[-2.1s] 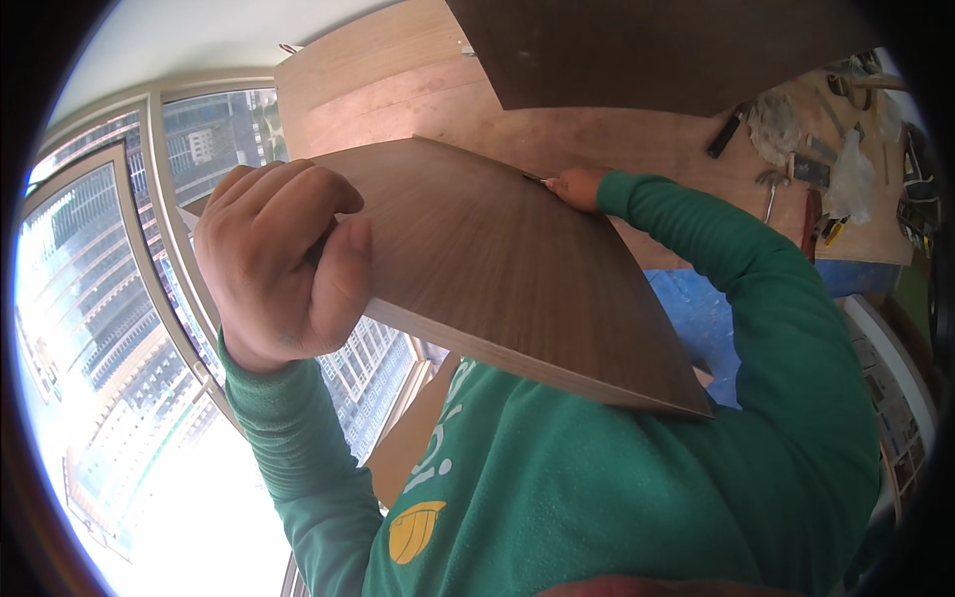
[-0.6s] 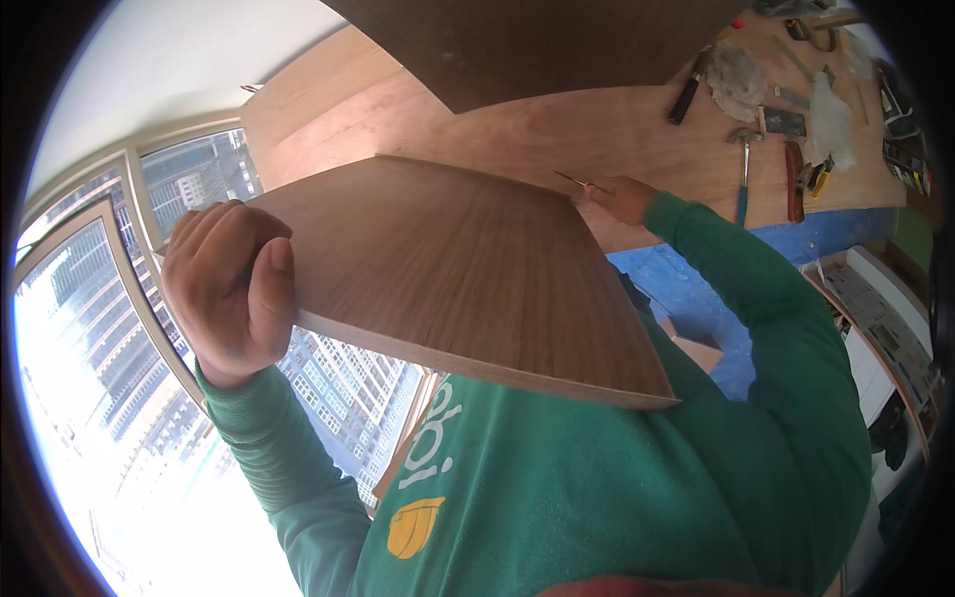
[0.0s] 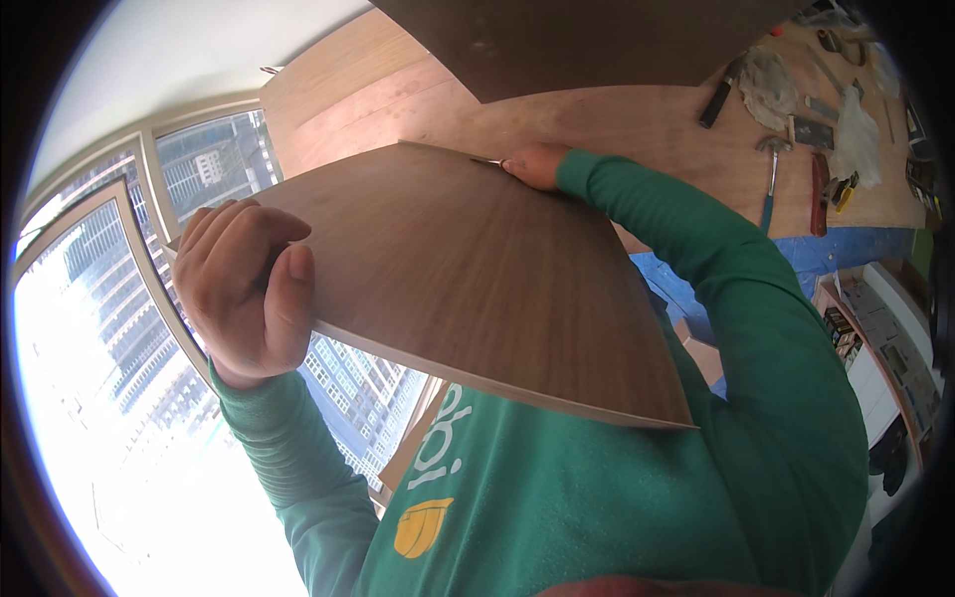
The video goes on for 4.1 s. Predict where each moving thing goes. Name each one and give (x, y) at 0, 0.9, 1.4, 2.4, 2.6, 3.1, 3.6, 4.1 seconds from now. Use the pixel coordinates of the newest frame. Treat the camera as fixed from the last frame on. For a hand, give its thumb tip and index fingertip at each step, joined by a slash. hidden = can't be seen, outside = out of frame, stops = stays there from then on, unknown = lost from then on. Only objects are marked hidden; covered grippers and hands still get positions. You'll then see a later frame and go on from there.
black and orange utility knife: (504, 164) (544, 176) (607, 199) (590, 185) (558, 181) (521, 164) (473, 156) (468, 154)
left hand: (303, 241)/(288, 242) (301, 235)/(287, 237) (302, 218)/(288, 226) (306, 255)/(287, 251) stops
right hand: (505, 163)/(516, 168) (544, 176)/(559, 181) (610, 200)/(623, 209) (592, 188)/(590, 189) (562, 186)/(567, 187) (527, 167)/(529, 169) (477, 158)/(490, 163) (470, 156)/(481, 159)

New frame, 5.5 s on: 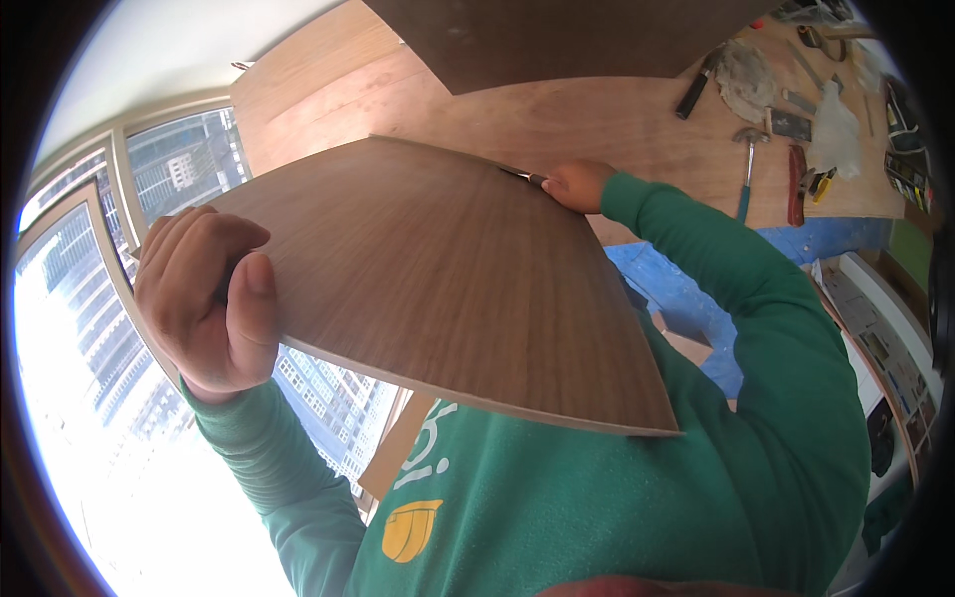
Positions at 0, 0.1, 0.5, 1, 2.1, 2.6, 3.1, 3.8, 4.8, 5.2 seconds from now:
wood-grain panel with white back: (433, 269) (434, 268) (437, 272) (438, 277) (438, 290) (433, 292) (450, 293) (360, 287) (287, 229) (277, 232)
black and orange utility knife: (539, 181) (548, 183) (584, 197) (612, 208) (535, 178) (602, 202) (633, 191) (662, 133) (422, 140) (428, 139)
left hand: (262, 248)/(247, 249) (264, 246)/(246, 247) (260, 247)/(243, 251) (259, 247)/(243, 253) (262, 273)/(247, 265) (271, 274)/(251, 273) (275, 274)/(249, 263) (349, 349)/(272, 280) (310, 268)/(333, 205) (298, 266)/(312, 205)
right hand: (547, 185)/(561, 193) (556, 189)/(570, 197) (591, 202)/(601, 207) (615, 213)/(625, 218) (543, 185)/(550, 187) (610, 210)/(611, 207) (624, 205)/(632, 210) (657, 146)/(662, 154) (416, 137)/(435, 150) (420, 136)/(441, 147)

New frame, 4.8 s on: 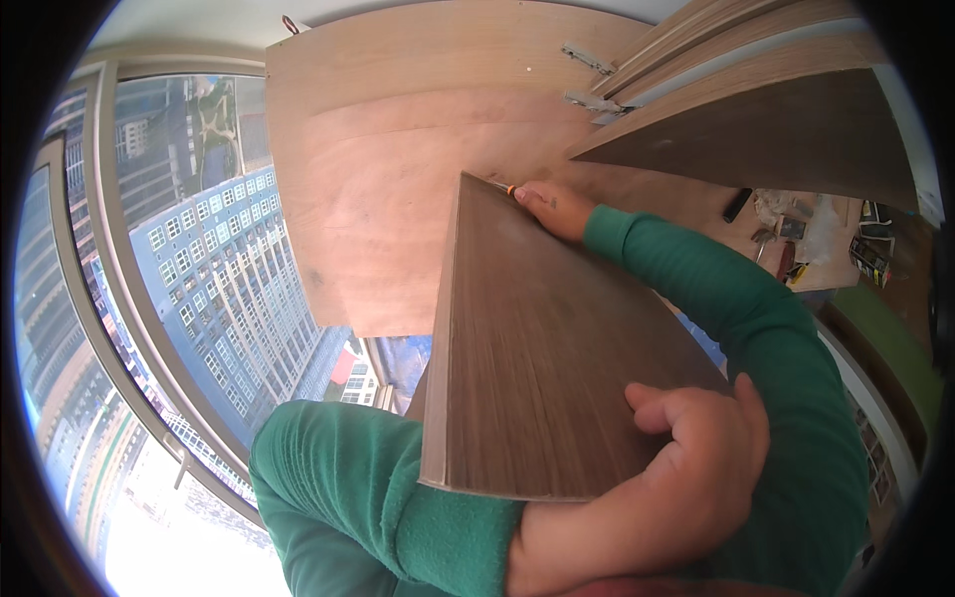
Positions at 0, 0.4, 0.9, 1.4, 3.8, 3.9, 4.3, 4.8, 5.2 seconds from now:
black and orange utility knife: (516, 193) (510, 189) (509, 193) (504, 190) (496, 191) (498, 189) (545, 213) (508, 188) (500, 189)
left hand: (668, 417)/(713, 372) (670, 420)/(711, 374) (689, 440)/(728, 388) (678, 431)/(717, 378) unknown
right hand: (517, 190)/(523, 206) (509, 186)/(517, 199) (509, 189)/(515, 200) (503, 189)/(518, 201) (495, 188)/(513, 200) (497, 187)/(515, 200) (543, 214)/(559, 225) (508, 189)/(525, 203) (500, 189)/(516, 200)

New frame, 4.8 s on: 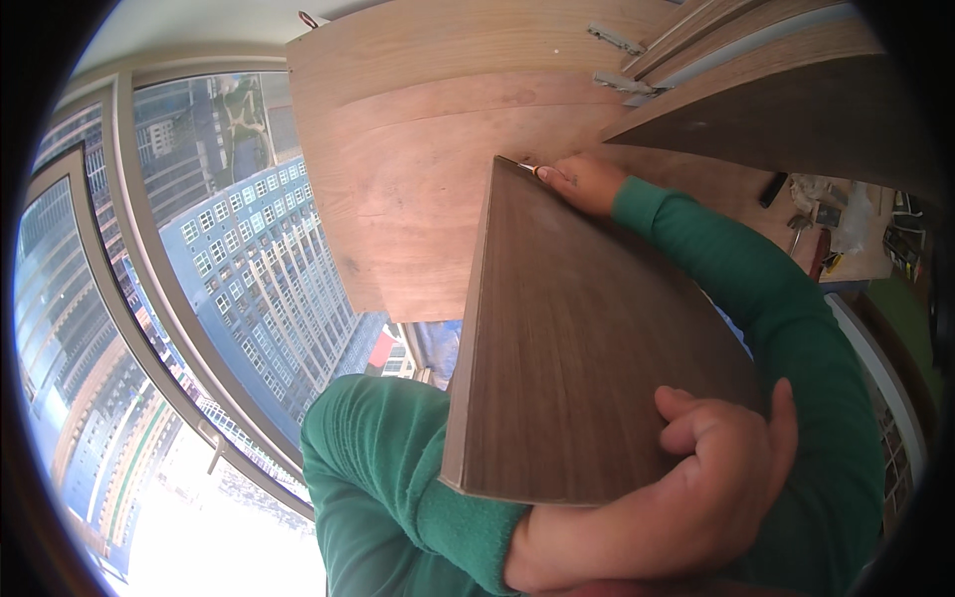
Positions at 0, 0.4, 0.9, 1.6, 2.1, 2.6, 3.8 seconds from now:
black and orange utility knife: (540, 172) (532, 173) (540, 178) (579, 198) (614, 209) (543, 175) (548, 183)
left hand: (695, 433)/(749, 379) (704, 435)/(755, 386) (691, 428)/(754, 377) (706, 413)/(739, 382) (704, 405)/(750, 377) (691, 429)/(740, 392) (695, 430)/(737, 391)
right hand: (540, 173)/(558, 186) (532, 173)/(549, 183) (537, 178)/(558, 183) (580, 201)/(600, 211) (616, 211)/(629, 227) (542, 176)/(554, 187) (546, 185)/(564, 194)

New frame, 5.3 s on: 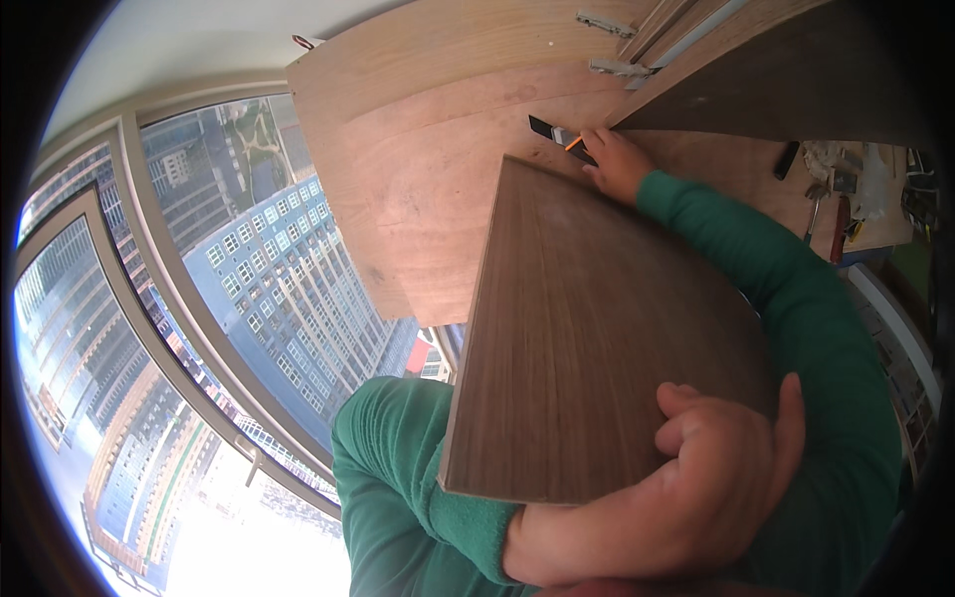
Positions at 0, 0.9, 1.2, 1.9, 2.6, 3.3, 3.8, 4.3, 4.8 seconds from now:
wood-grain panel with white back: (585, 336) (588, 346) (588, 349) (593, 346) (590, 344) (590, 340) (590, 334) (595, 332) (758, 407)
black and orange utility knife: (576, 145) (578, 139) (578, 139) (576, 162) (562, 173) (609, 180) (679, 157) (691, 150) (691, 150)
thin strip of edge banding: hidden (546, 171) (562, 180) hidden hidden hidden (584, 176) (606, 190) hidden
left hand: (697, 438)/(754, 386) (715, 440)/(763, 398) (716, 450)/(767, 409) (718, 445)/(770, 400) (700, 441)/(757, 383) (704, 454)/(758, 391) (693, 450)/(748, 396) (700, 461)/(748, 401) (664, 446)/(762, 347)
right hand: (588, 166)/(582, 134) (571, 166)/(573, 172) (594, 170)/(603, 172) (597, 179)/(594, 153) (572, 179)/(568, 175) (619, 192)/(618, 191) (686, 175)/(685, 151) (665, 204)/(672, 205) (926, 337)/(931, 319)

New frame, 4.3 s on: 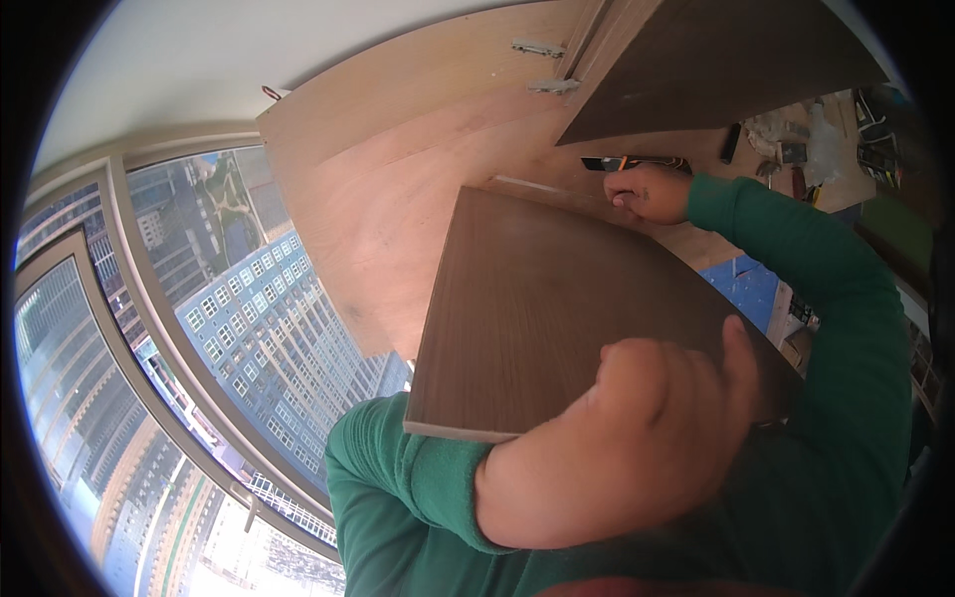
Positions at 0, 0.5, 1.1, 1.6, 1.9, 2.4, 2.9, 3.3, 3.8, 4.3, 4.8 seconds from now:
wood-grain panel with white back: (552, 298) (713, 331) (649, 242) (584, 197) (556, 206) (583, 203) (607, 251) (732, 382) (689, 433) (662, 454) (634, 454)
thin strip of edge banding: (545, 188) hidden (737, 418) hidden hidden hidden hidden hidden hidden hidden hidden
left hand: (674, 394)/(702, 329) (636, 386)/(681, 260) (690, 124)/(559, 44) (571, 41)/(457, 36) (525, 55)/(424, 52) (544, 63)/(435, 52) (552, 185)/(451, 135) (742, 385)/(745, 369) (680, 478)/(648, 442) (651, 480)/(642, 448) (690, 429)/(670, 433)
right hand: (616, 206)/(623, 206) (883, 244)/(886, 228) (725, 385)/(718, 387) (706, 325)/(714, 321) (728, 307)/(724, 298) (658, 356)/(655, 359) (684, 324)/(681, 323) (684, 324)/(682, 325) (680, 342)/(677, 343) (696, 308)/(691, 304) (703, 299)/(700, 295)

